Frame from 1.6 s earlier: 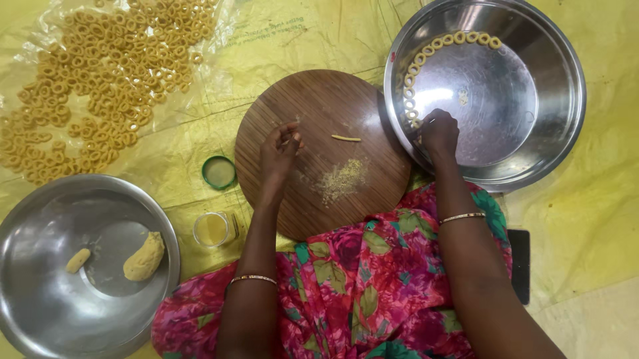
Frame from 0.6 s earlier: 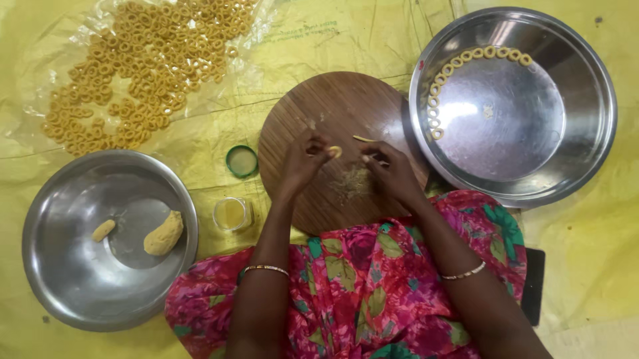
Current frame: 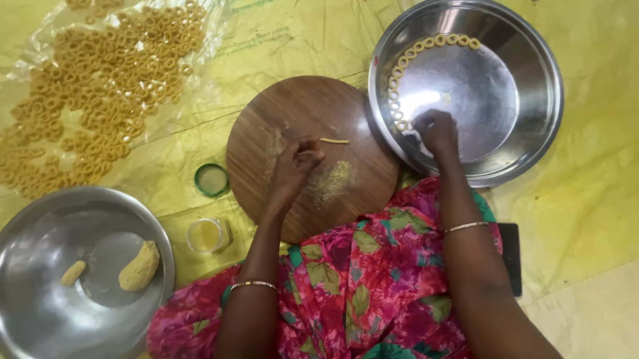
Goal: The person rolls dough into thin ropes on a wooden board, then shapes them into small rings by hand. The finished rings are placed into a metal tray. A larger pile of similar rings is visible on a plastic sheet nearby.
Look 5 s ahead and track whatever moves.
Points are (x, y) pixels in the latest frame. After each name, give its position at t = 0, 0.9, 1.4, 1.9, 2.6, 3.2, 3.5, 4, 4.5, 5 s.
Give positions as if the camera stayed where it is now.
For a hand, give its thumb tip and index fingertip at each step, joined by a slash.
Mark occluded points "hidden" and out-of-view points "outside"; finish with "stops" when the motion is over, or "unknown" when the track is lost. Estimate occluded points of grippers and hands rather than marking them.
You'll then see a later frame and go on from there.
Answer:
small dough ring: (348, 147) (408, 133) (392, 70) stops
thin dough strand: (334, 141) (334, 141) (334, 141) (334, 141) (304, 158) (306, 154) (307, 152) (308, 148) (309, 151) (310, 153)
left hand: (322, 156)/(316, 140) (313, 150)/(308, 138) (302, 148)/(299, 139) (285, 141)/(284, 133) (270, 144)/(268, 139) (268, 142)/(268, 137) (274, 145)/(273, 139) (298, 148)/(302, 146) (300, 145)/(300, 139) (304, 144)/(308, 145)
right hand: (412, 121)/(415, 121) (416, 131)/(415, 130) (408, 164)/(421, 148) (378, 127)/(384, 124) (313, 163)/(309, 155) (296, 168)/(297, 136) (304, 170)/(294, 156) (319, 156)/(316, 149) (317, 149)/(312, 143) (318, 150)/(314, 144)

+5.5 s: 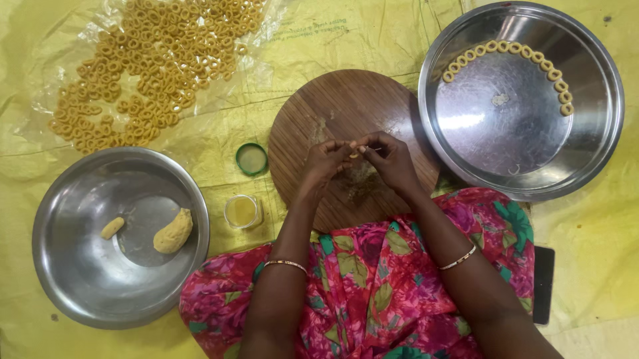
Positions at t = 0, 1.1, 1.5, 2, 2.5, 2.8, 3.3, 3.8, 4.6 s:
left hand: (352, 145)/(353, 147) (353, 149)/(352, 145) (347, 143)/(348, 141) (348, 144)/(350, 137) (347, 143)/(351, 143) (348, 146)/(349, 141) (351, 148)/(347, 135) (348, 149)/(344, 134) (342, 138)/(343, 131)
right hand: (362, 151)/(360, 144) (364, 150)/(364, 143) (360, 152)/(360, 145) (362, 149)/(360, 142) (363, 148)/(360, 142) (363, 149)/(359, 142) (362, 149)/(362, 140) (366, 144)/(361, 139) (458, 88)/(457, 88)

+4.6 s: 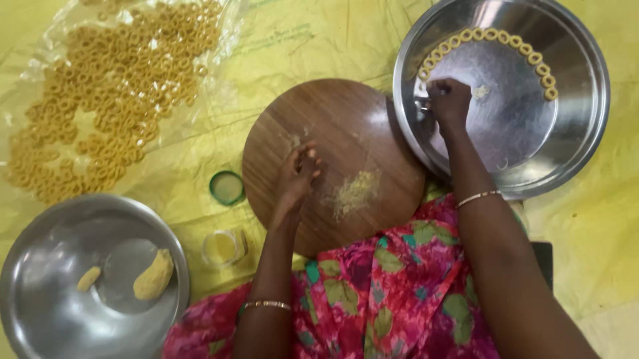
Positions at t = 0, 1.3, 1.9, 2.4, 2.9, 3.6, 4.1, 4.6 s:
small oblong dough piece: (89, 278) (89, 278) (89, 278) (125, 234) (181, 248) hidden hidden hidden
left hand: (313, 152)/(314, 143) (316, 157)/(316, 149) (251, 147)/(243, 141) (148, 224)/(138, 215) (241, 185)/(229, 159) (241, 159)/(224, 140) (261, 189)/(253, 174) (289, 201)/(286, 187)
right hand: (429, 86)/(428, 85) (436, 90)/(436, 87) (385, 144)/(385, 137) (336, 200)/(330, 193) (279, 191)/(270, 165) (314, 197)/(308, 164) (292, 194)/(284, 161) (267, 132)/(256, 101)

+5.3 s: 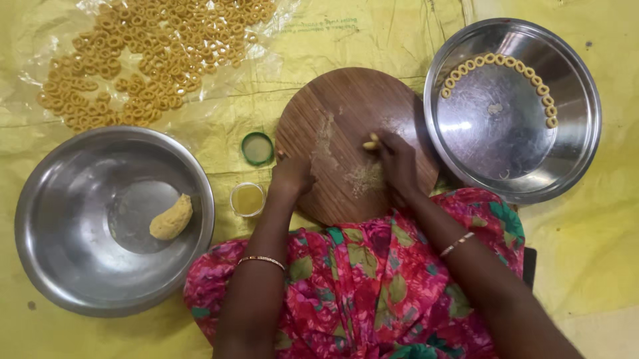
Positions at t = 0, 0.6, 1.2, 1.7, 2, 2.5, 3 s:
small oblong dough piece: (371, 144) hidden hidden (368, 148) (362, 149) (352, 151) (353, 138)
right hand: (377, 148)/(370, 135) (343, 95)/(356, 65) (329, 104)/(331, 73) (355, 184)/(345, 156) (314, 100)/(313, 73) (351, 173)/(344, 146) (343, 144)/(349, 113)

